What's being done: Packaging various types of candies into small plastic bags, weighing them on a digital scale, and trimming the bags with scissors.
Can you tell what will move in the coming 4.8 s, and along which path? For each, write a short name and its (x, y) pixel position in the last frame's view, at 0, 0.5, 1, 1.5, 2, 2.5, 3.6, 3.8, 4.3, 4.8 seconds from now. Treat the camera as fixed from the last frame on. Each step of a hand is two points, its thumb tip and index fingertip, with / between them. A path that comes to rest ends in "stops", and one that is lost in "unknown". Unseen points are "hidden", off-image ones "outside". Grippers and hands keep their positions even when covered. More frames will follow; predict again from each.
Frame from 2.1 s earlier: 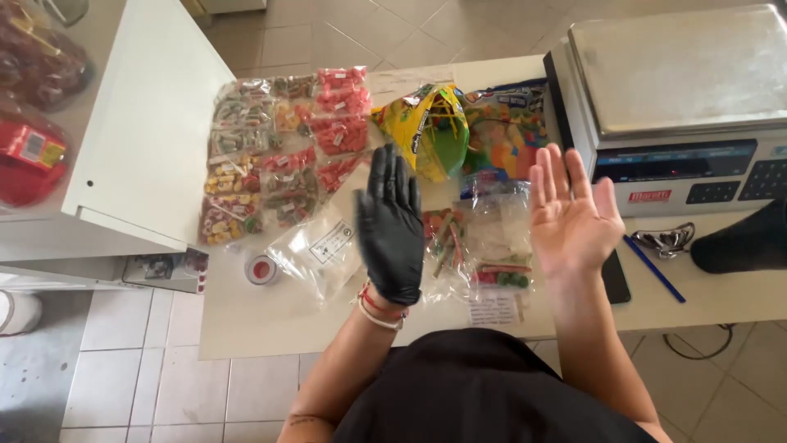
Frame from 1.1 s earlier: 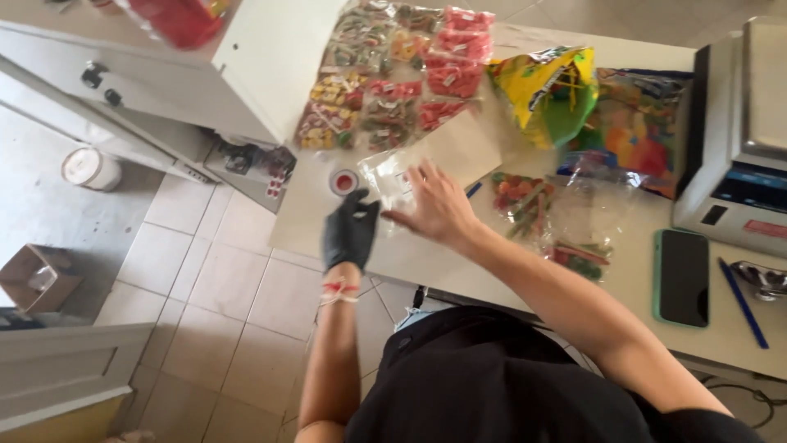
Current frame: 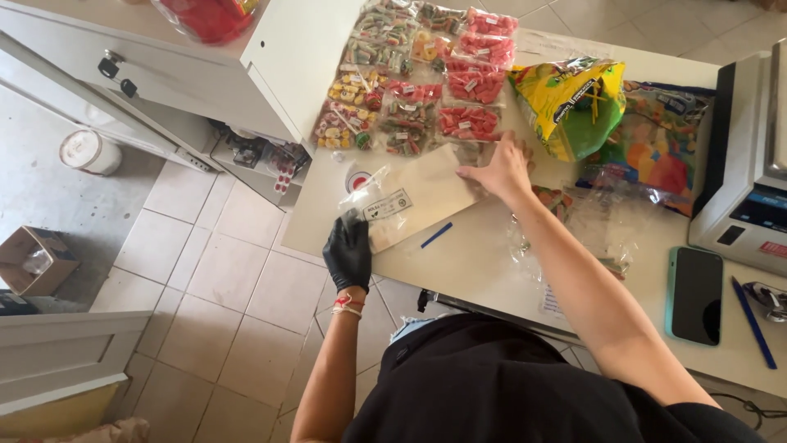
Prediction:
small clear plastic bag: (482, 154) (509, 129) (607, 147) (637, 189) (566, 232) (554, 245) (565, 229) (559, 229) (671, 218) (624, 210)
left hand: (366, 219)/(356, 218) (363, 193)/(340, 174) (520, 199)/(521, 184) (522, 216)/(520, 217) (549, 214)/(563, 200) (556, 252)/(550, 239) (553, 239)/(561, 202) (535, 249)/(534, 203) (545, 236)/(569, 233) (564, 242)/(555, 242)
right hand: (458, 175)/(496, 143) (529, 124)/(531, 127) (657, 123)/(650, 123) (657, 137)/(652, 143) (545, 223)/(555, 222) (543, 250)/(553, 262) (577, 267)/(558, 222) (575, 294)/(559, 236) (715, 261)/(704, 215) (598, 261)/(652, 210)

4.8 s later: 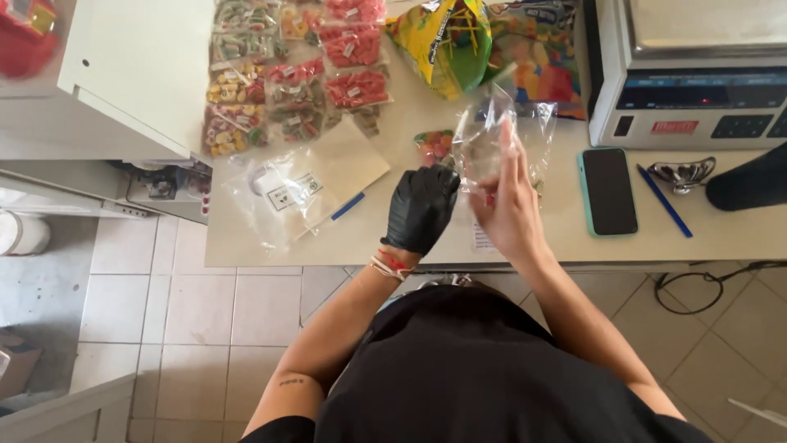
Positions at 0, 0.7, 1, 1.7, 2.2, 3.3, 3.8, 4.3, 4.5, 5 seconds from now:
small clear plastic bag: (486, 133) (476, 133) (478, 139) (622, 127) (603, 140) (525, 145) (523, 147) (553, 121) (568, 96) (607, 101)
striped sour candy stick: (448, 171) (448, 171) (448, 171) (448, 171) (447, 166) (547, 174) hidden hidden hidden (589, 106)
left hand: (453, 181)/(447, 184) (446, 197)/(451, 213) (431, 190)/(438, 200) (421, 199)/(420, 192) (424, 194)/(417, 195) (513, 187)/(510, 167) (511, 153)/(515, 144) (536, 101)/(542, 88) (557, 114)/(565, 95) (506, 136)/(487, 134)
right hand: (482, 190)/(506, 125) (477, 181)/(497, 136) (466, 190)/(499, 153) (632, 161)/(634, 139) (616, 165)/(603, 166) (533, 175)/(523, 141) (528, 172)/(504, 133) (581, 119)/(529, 99) (607, 103)/(552, 86) (632, 97)/(602, 83)

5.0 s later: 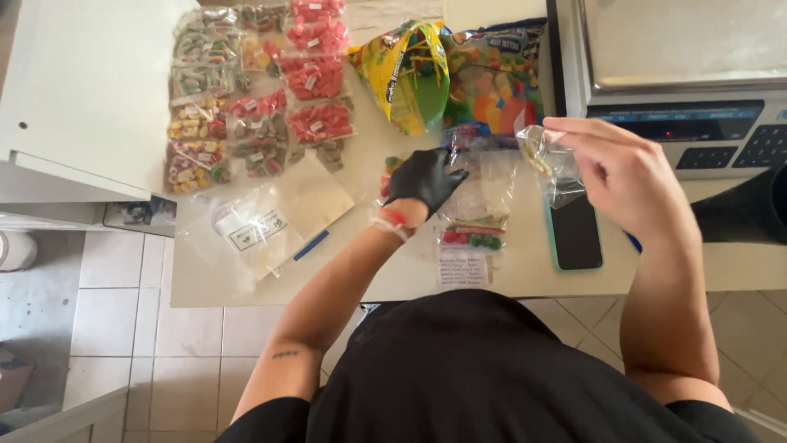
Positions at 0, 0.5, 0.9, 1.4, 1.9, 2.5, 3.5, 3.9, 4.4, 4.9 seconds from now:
small clear plastic bag: (548, 160) (554, 199) (516, 195) (504, 224) stops
clear bag of mixed colorful gummies: (396, 178) (401, 177) (402, 186) (400, 189) (409, 197) (395, 188) (397, 170) (394, 193) (398, 211) (401, 234)
striped sour candy stick: (536, 158) (546, 203) (512, 186) (515, 195) stops
left hand: (466, 171)/(450, 167) (451, 172)/(446, 176) (413, 191)/(408, 163) (388, 213)/(386, 205) (401, 195)/(394, 187) (396, 162)/(378, 132) (381, 135)/(363, 132) (390, 256)/(377, 217) (382, 246)/(391, 237) (379, 216)/(375, 226)
right hand: (576, 152)/(546, 137) (593, 185)/(559, 170) (532, 232)/(509, 234) (407, 244)/(400, 207) (422, 164)/(414, 178) (406, 157)/(414, 151) (421, 133)/(435, 135) (430, 238)/(431, 234) (425, 248)/(412, 243) (423, 230)/(425, 229)

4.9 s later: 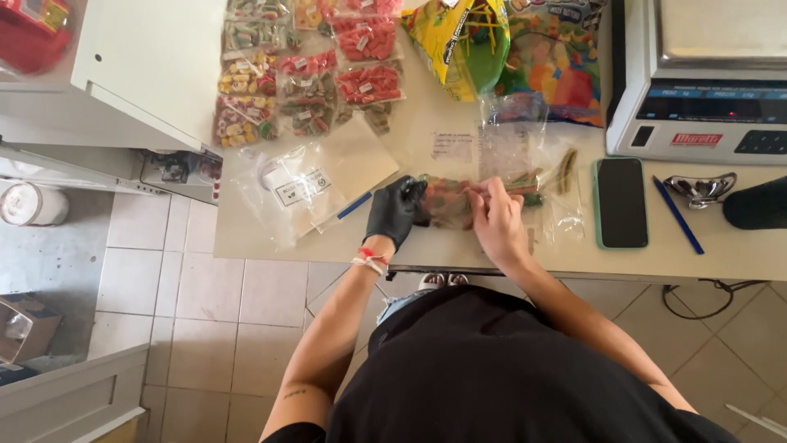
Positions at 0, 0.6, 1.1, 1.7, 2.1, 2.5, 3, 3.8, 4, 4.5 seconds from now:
clear bag of mixed colorful gummies: (446, 202) (434, 204) (454, 205) (493, 199) (660, 185) (720, 149) (727, 158) outside outside outside
left hand: (425, 183)/(418, 194) (424, 173)/(407, 186) (455, 191)/(431, 186) (490, 174)/(477, 175) (665, 161)/(649, 158) (727, 134)/(709, 137) (738, 145)/(723, 142) outside outside outside
right hand: (472, 197)/(475, 197) (442, 214)/(440, 187) (442, 228)/(461, 182) (518, 179)/(512, 185) (781, 157)/(758, 158) outside outside outside outside outside

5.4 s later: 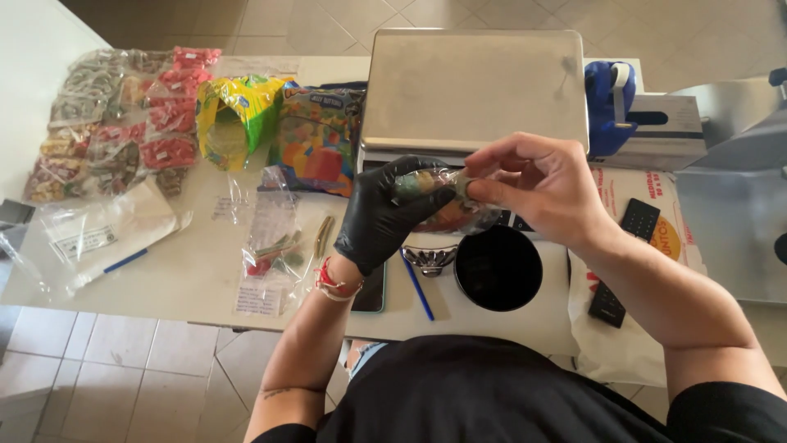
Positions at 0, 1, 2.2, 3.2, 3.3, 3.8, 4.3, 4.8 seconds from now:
clear bag of mixed colorful gummies: (445, 201) (489, 98) (485, 99) (469, 113) (468, 112) (484, 103) (487, 88) (418, 119)
left hand: (457, 191)/(446, 169) (470, 133)/(469, 97) (456, 158)/(459, 129) (463, 117)/(466, 109) (468, 117)/(464, 107) (465, 117)/(464, 119) (490, 109)/(449, 61) (428, 143)/(414, 97)
right hand: (468, 192)/(471, 165) (615, 100)/(607, 93) (648, 125)/(637, 132) (498, 114)/(485, 111) (494, 104)/(472, 100) (473, 106)/(501, 81) (480, 96)/(516, 65) (438, 123)/(440, 88)

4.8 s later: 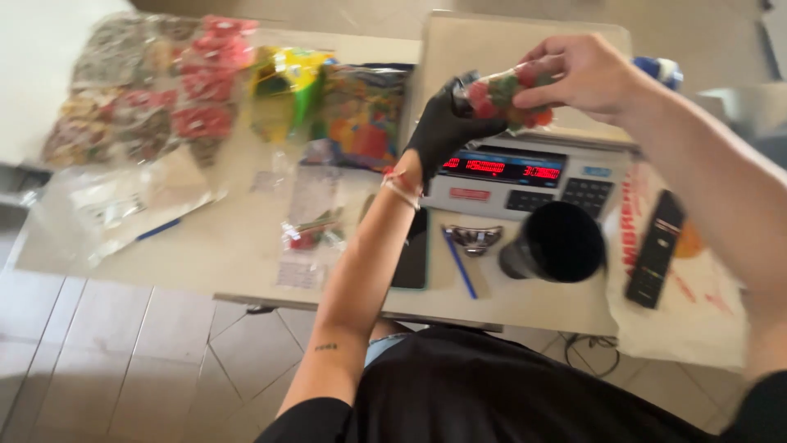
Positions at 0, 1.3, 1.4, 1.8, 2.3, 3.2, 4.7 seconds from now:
clear bag of mixed colorful gummies: (508, 98) (167, 22) (181, 35) (162, 35) stops
blue multicolored jelly candy bag: (362, 117) (362, 117) (362, 117) (362, 117) (362, 117) (342, 108) (344, 118)
left hand: (504, 124)/(485, 81) (184, 28)/(188, 26) (185, 48)/(192, 38) (162, 20)/outside (182, 32)/(188, 14) (104, 234)/(116, 232) (335, 133)/(326, 93)
right hand: (519, 105)/(520, 71) (261, 253)/(272, 248) (252, 245)/(262, 238) (239, 235)/(247, 227) (249, 231)/(251, 225) (328, 46)/(368, 63) (348, 88)/(342, 88)

